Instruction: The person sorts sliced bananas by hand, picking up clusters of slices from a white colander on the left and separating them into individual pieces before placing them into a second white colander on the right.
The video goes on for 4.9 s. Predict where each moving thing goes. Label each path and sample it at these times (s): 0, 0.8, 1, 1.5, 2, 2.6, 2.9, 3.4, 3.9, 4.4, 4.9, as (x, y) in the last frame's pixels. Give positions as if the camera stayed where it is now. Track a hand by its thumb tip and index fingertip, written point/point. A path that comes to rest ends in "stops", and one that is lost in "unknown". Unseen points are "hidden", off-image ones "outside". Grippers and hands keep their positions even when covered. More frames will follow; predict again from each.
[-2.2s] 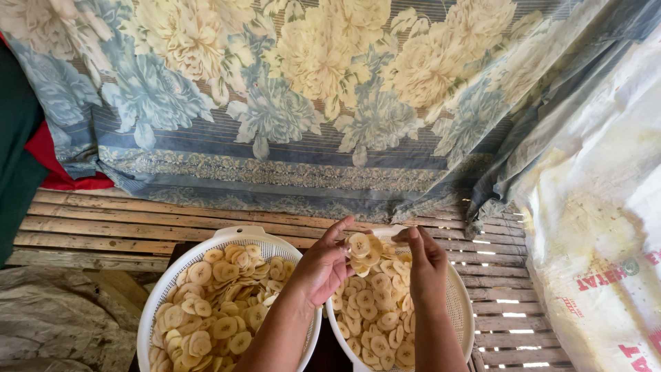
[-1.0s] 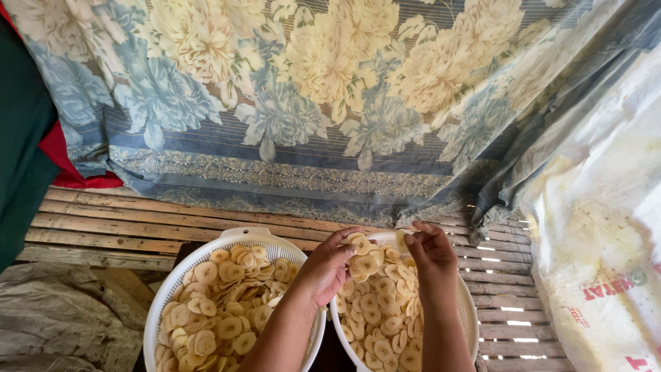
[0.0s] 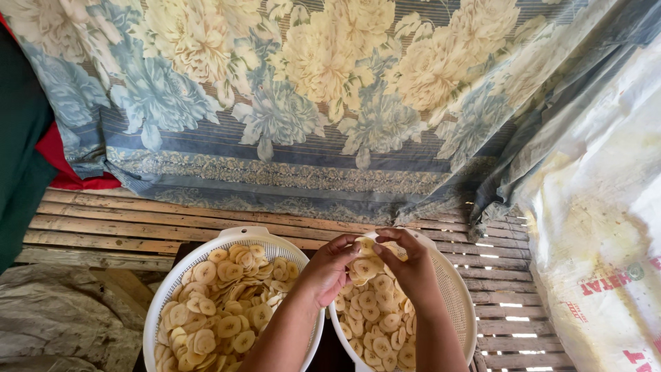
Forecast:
cluster of banana slices: (364, 259) (355, 249) (357, 247) (359, 253) (358, 256) (354, 253) (348, 248) (354, 251) (354, 253) (357, 248) (354, 247)
left hand: (356, 245)/(365, 243) (354, 254)/(350, 217) (355, 253)/(349, 217) (365, 261)/(357, 220) (367, 265)/(359, 221) (365, 256)/(356, 224) (347, 241)/(344, 224) (351, 244)/(350, 230) (362, 251)/(361, 234) (348, 241)/(350, 229) (343, 246)/(344, 220)
right hand: (377, 249)/(380, 237) (364, 263)/(361, 247) (380, 246)/(376, 247) (370, 257)/(370, 242) (379, 249)/(378, 246) (372, 254)/(370, 246) (400, 242)/(403, 251) (374, 255)/(371, 246) (369, 248)/(381, 239) (404, 239)/(400, 247) (398, 245)/(396, 248)

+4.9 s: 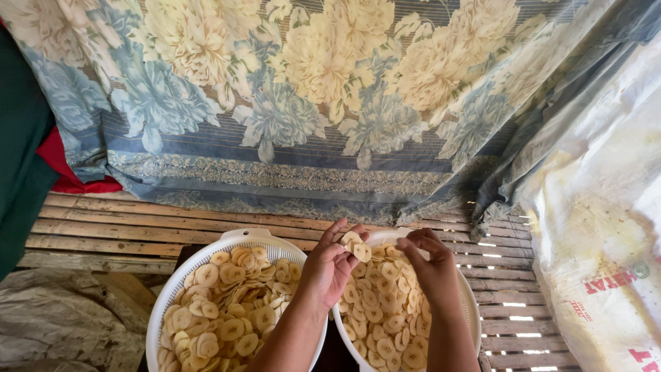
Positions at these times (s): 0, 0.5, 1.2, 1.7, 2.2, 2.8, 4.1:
cluster of banana slices: (356, 247) (361, 248) (361, 251) (366, 262) (372, 261) hidden hidden
left hand: (345, 246)/(345, 220) (358, 253)/(350, 222) (360, 248)/(352, 220) (347, 235)/(349, 220) (350, 234)/(338, 210) (275, 260)/(264, 240) (326, 222)/(342, 225)
right hand: (400, 244)/(399, 248) (375, 251)/(373, 241) (399, 246)/(392, 254) (409, 248)/(397, 256) (372, 262)/(376, 247) (399, 241)/(403, 234) (372, 252)/(372, 236)

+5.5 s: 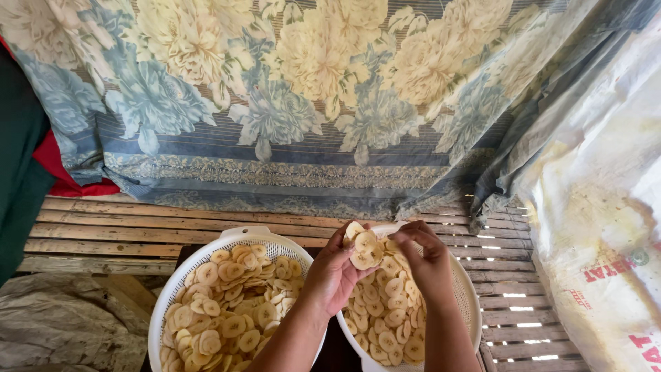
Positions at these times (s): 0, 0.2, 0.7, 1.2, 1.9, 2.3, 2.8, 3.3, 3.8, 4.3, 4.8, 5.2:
left hand: (350, 242)/(357, 220) (349, 241)/(355, 220) (343, 242)/(344, 219) (354, 246)/(356, 223) (364, 252)/(362, 232) (371, 255)/(367, 232) (366, 252)/(363, 233) (367, 249)/(368, 238) (340, 232)/(372, 239) (345, 237)/(369, 238) (339, 234)/(363, 237) (353, 260)/(357, 224)
right hand: (394, 237)/(390, 239) (371, 265)/(374, 261) (380, 262)/(378, 244) (375, 254)/(369, 244) (377, 255)/(378, 244) (384, 245)/(387, 245) (382, 255)/(379, 249) (384, 253)/(382, 239) (369, 267)/(369, 248) (361, 265)/(367, 247) (358, 277)/(359, 259) (392, 253)/(383, 244)

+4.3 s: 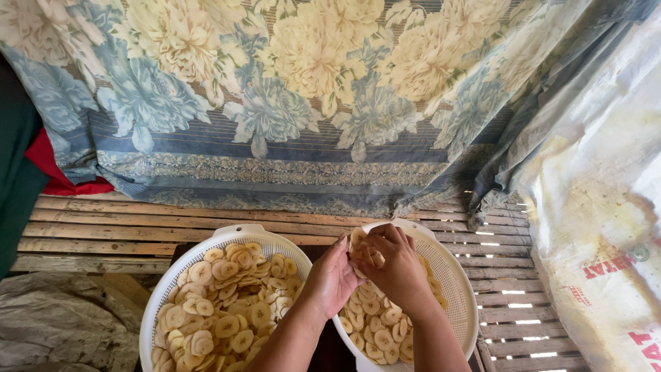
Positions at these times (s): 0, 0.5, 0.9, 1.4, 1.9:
cluster of banana slices: (359, 248) (356, 245) (354, 244) (357, 246) (370, 257)
left hand: (341, 235)/(366, 236) (336, 232)/(360, 235) (350, 258)/(354, 222) (357, 259)/(355, 223) (364, 255)/(374, 246)
right hand: (357, 263)/(363, 245) (355, 275)/(356, 258) (388, 251)/(380, 242) (368, 252)/(373, 251) (371, 245)/(373, 238)

